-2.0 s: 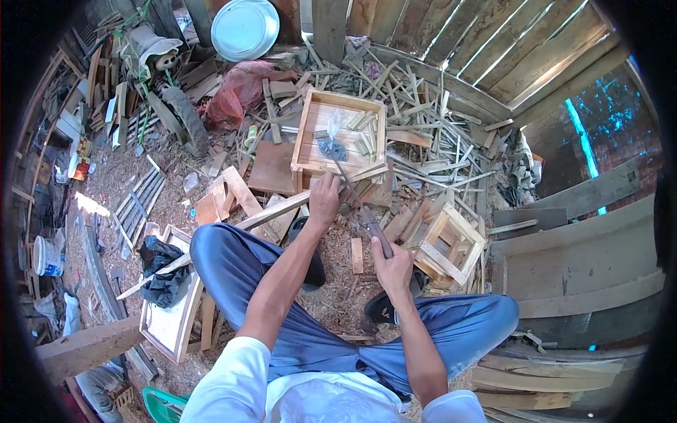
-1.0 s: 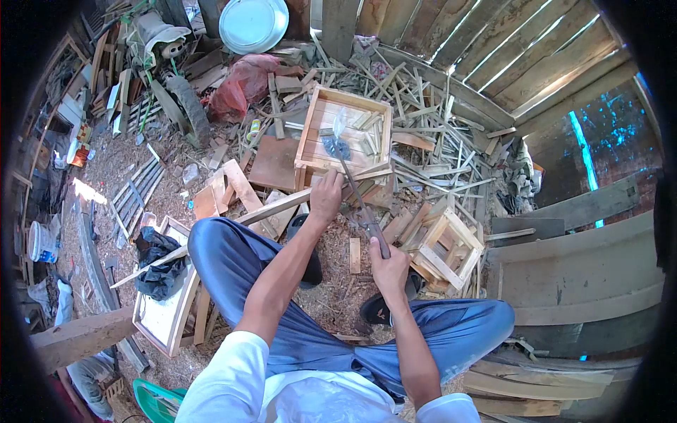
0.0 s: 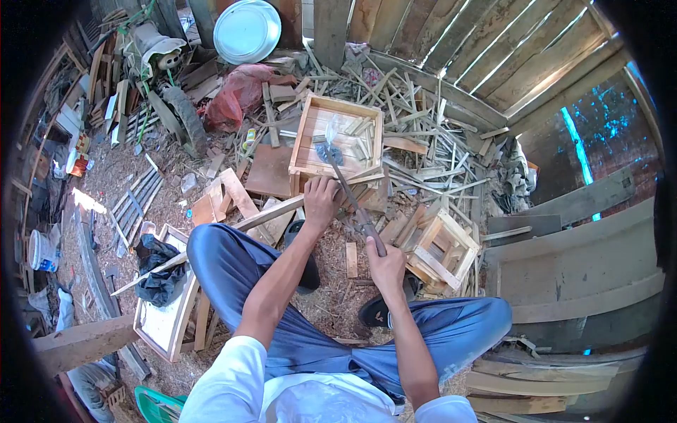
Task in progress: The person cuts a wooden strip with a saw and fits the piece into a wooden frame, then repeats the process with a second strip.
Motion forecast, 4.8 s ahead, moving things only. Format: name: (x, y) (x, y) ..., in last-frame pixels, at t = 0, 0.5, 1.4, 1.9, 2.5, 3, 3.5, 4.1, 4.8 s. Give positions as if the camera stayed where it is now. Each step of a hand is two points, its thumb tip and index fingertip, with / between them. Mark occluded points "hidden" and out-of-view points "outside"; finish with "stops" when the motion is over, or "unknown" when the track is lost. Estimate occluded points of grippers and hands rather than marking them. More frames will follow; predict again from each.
hand saw with dark handle: (360, 210) (360, 211) (360, 219) (357, 222) (358, 223) (356, 223) (358, 226) (359, 225) (360, 232)
left hand: (341, 187)/(337, 184) (328, 179)/(321, 182) (340, 182)/(325, 189) stops
right hand: (370, 235)/(375, 256) (372, 238)/(377, 255) (372, 246)/(377, 259) (367, 248)/(370, 261) (365, 252)/(368, 264) (365, 252)/(367, 265) (366, 253)/(369, 266) (368, 252)/(372, 267) (372, 260)/(377, 272)

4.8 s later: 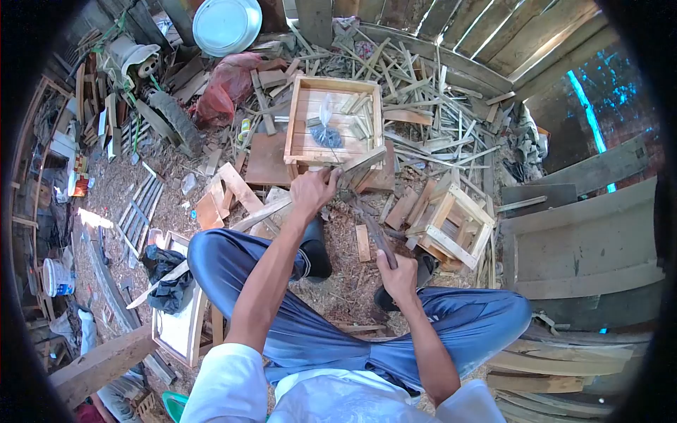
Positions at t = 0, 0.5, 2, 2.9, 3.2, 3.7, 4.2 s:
hand saw with dark handle: (366, 219) (368, 221) (365, 163) (378, 188) (367, 192) (378, 194) (370, 192)
short wooden strip: (362, 160) (362, 159) (356, 158) (326, 130) (311, 132) stops
left hand: (339, 170)/(328, 174) (339, 170)/(328, 171) (337, 169)/(324, 171) (322, 140)/(318, 129) (309, 165)/(296, 163) (329, 176)/(318, 175) (333, 166)/(310, 181)
right hand: (381, 249)/(387, 260) (384, 256)/(387, 269) (382, 200)/(381, 215) (393, 229)/(390, 244) (383, 235)/(381, 247) (391, 232)/(392, 249) (386, 222)/(392, 237)

